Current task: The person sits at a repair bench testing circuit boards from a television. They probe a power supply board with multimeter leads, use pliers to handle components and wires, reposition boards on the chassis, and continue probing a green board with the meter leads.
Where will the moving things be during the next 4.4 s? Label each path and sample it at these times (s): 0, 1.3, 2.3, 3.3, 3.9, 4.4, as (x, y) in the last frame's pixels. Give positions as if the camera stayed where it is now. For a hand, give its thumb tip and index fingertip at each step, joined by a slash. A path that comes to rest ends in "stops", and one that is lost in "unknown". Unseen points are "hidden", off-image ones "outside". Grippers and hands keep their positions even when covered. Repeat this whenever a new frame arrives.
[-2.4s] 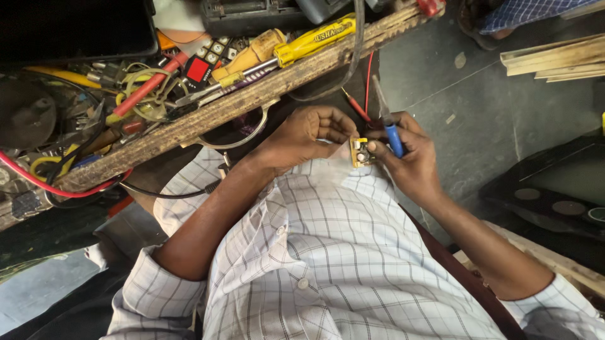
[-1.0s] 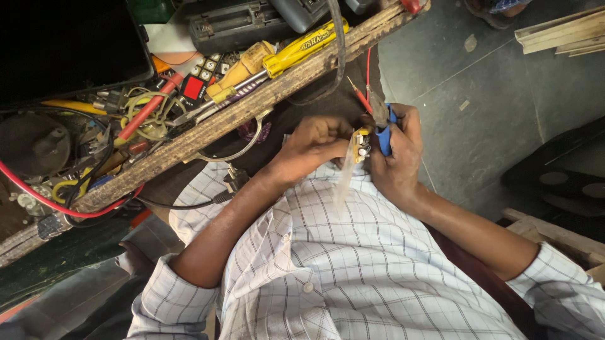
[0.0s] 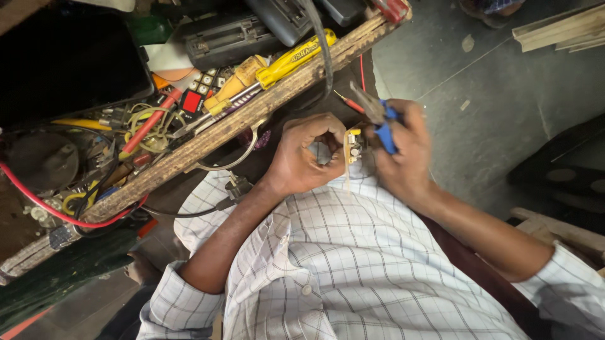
blue-handled pliers: (380, 121) (412, 145) (403, 163) (391, 155) (389, 153) (384, 153)
translucent plastic insulating sheet: (347, 174) (351, 183) (349, 189) (344, 183) (348, 183) (349, 179)
left hand: (343, 150)/(338, 141) (343, 158)/(338, 150) (350, 161)/(340, 158) (340, 158)/(336, 150) stops
right hand: (373, 132)/(372, 122) (440, 157)/(439, 140) (459, 189)/(456, 169) (448, 172)/(459, 165) (435, 165)/(429, 161) (427, 165)/(420, 162)

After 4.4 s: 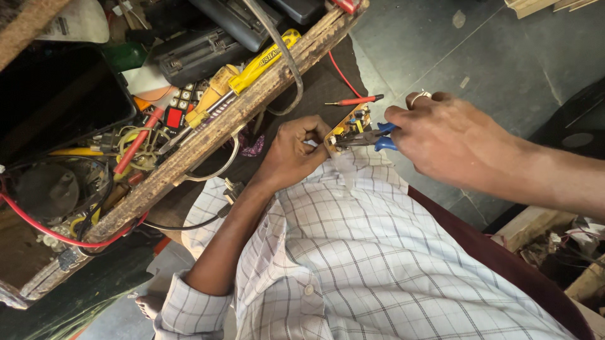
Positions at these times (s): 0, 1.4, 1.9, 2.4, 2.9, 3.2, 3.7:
small power supply circuit board: (349, 127) (348, 85) (353, 80) (346, 87) stops
blue-handled pliers: (373, 138) (360, 120) (364, 126) (405, 128) (375, 136) (409, 143) (333, 155)
translucent plastic insulating sheet: (343, 169) (319, 145) (321, 127) (336, 119) (335, 120) (339, 118) (335, 121)
left hand: (329, 146)/(330, 144) (334, 129)/(320, 132) (337, 157)/(329, 94) (325, 130)/(325, 103) stops
right hand: (417, 144)/(411, 142) (388, 116)/(374, 117) (398, 116)/(379, 120) (408, 136)/(404, 140) (395, 158)/(356, 113) (420, 177)/(377, 158) (354, 161)/(334, 148)

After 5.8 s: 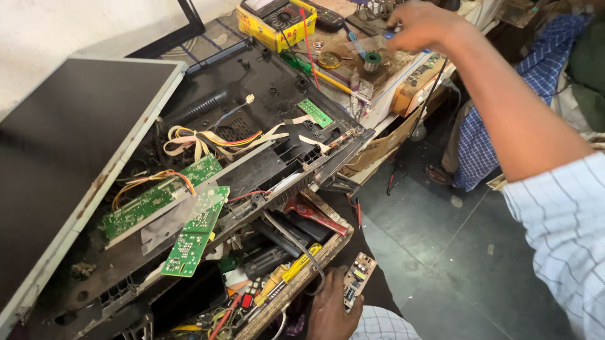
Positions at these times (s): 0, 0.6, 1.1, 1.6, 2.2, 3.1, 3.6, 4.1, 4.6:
small power supply circuit board: (357, 280) (356, 281) (352, 271) (342, 254) (351, 250) (344, 247) (344, 243) stops
left hand: (360, 298)/(344, 265) (356, 296)/(342, 266) (344, 297)/(328, 275) (330, 279)/(308, 245) (316, 271)/(311, 250) (321, 276)/(307, 244) (322, 270)/(308, 238) stops

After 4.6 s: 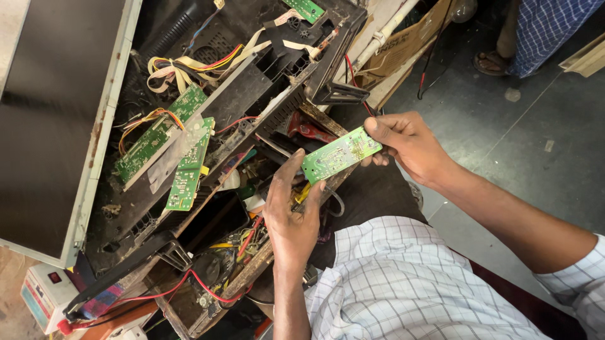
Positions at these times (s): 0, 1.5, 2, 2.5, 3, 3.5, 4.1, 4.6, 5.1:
small power supply circuit board: (341, 155) (341, 153) (340, 153) (339, 153) (335, 150) (332, 151) (331, 149) (325, 153) (326, 154)
red multimeter probe with lead: (376, 120) (376, 120) (376, 120) (376, 120) (376, 120) (390, 101) (409, 76) (451, 116) (439, 171)
right hand: (372, 123)/(358, 142) (371, 120)/(357, 140) (373, 117)/(359, 140) (373, 119)/(361, 141) (399, 69)/(385, 85) (336, 110)/(342, 82) (380, 66)/(388, 74) (396, 111)/(407, 111) (406, 187)/(416, 196)

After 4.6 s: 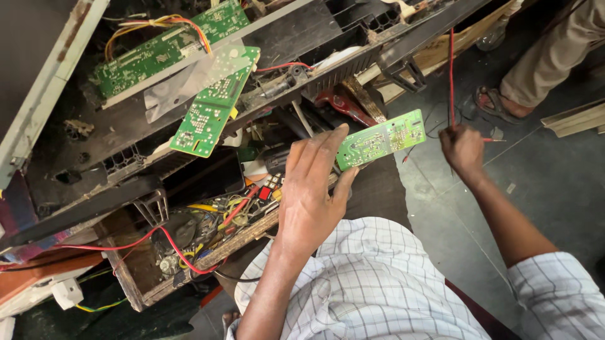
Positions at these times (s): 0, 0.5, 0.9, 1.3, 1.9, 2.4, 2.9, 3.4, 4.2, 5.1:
small power supply circuit board: (380, 140) (381, 141) (382, 141) (382, 141) (382, 141) (382, 141) (384, 141) (381, 139) (383, 156) (386, 157)
red multimeter probe with lead: (468, 139) (441, 189) (452, 218) (435, 238) (394, 256) (403, 251) (413, 213) (398, 207) (475, 181) (434, 192)
black multimeter probe with lead: hidden (420, 200) (342, 175) (363, 180) (333, 193) (338, 198) (341, 199) (334, 186) (319, 178) (303, 182)
left hand: (354, 171)/(343, 126) (356, 172)/(343, 126) (361, 189)/(343, 155) (389, 202)/(351, 163) (358, 180)/(347, 175) (363, 186)/(347, 172) (350, 182)/(341, 185) (360, 179)/(343, 180) (357, 169)/(347, 155) (335, 161)/(333, 137)
right hand: (429, 117)/(437, 121) (420, 197)/(423, 208) (480, 204)/(457, 197) (478, 222)/(447, 213) (374, 285)/(358, 264) (406, 263)/(406, 247) (389, 229)/(386, 212) (370, 208)/(375, 203) (446, 160)/(429, 148) (384, 184)/(402, 148)

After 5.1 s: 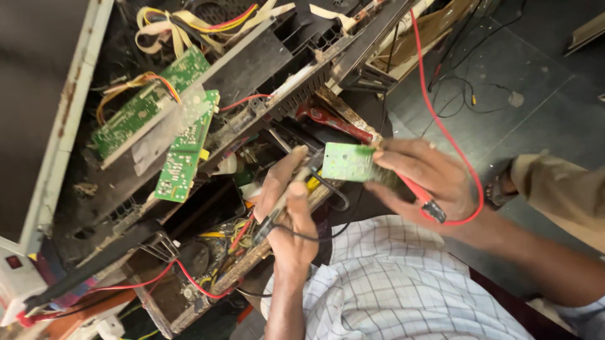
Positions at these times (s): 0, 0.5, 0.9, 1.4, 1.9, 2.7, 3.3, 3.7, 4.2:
small power supply circuit board: (359, 163) (360, 136) (360, 138) (351, 142) stops
red multimeter probe with lead: (415, 190) (414, 151) (404, 155) (406, 150) (402, 151) (400, 149) (407, 145) (405, 145) (402, 149)
black multimeter probe with lead: (282, 203) (307, 190) (298, 181) (295, 183) stops
left hand: (306, 179)/(305, 154) (332, 161)/(324, 142) (331, 157)/(327, 140) (331, 161)/(328, 147) (327, 165)/(326, 150) (330, 161)/(329, 150) stops
right hand: (368, 188)/(373, 152) (388, 152)/(371, 129) (382, 153)/(359, 141) (375, 153)/(366, 145) (371, 152)/(366, 148) (369, 153)/(364, 147) (374, 148)/(369, 142) (370, 149)/(367, 141) (365, 149)/(363, 144)

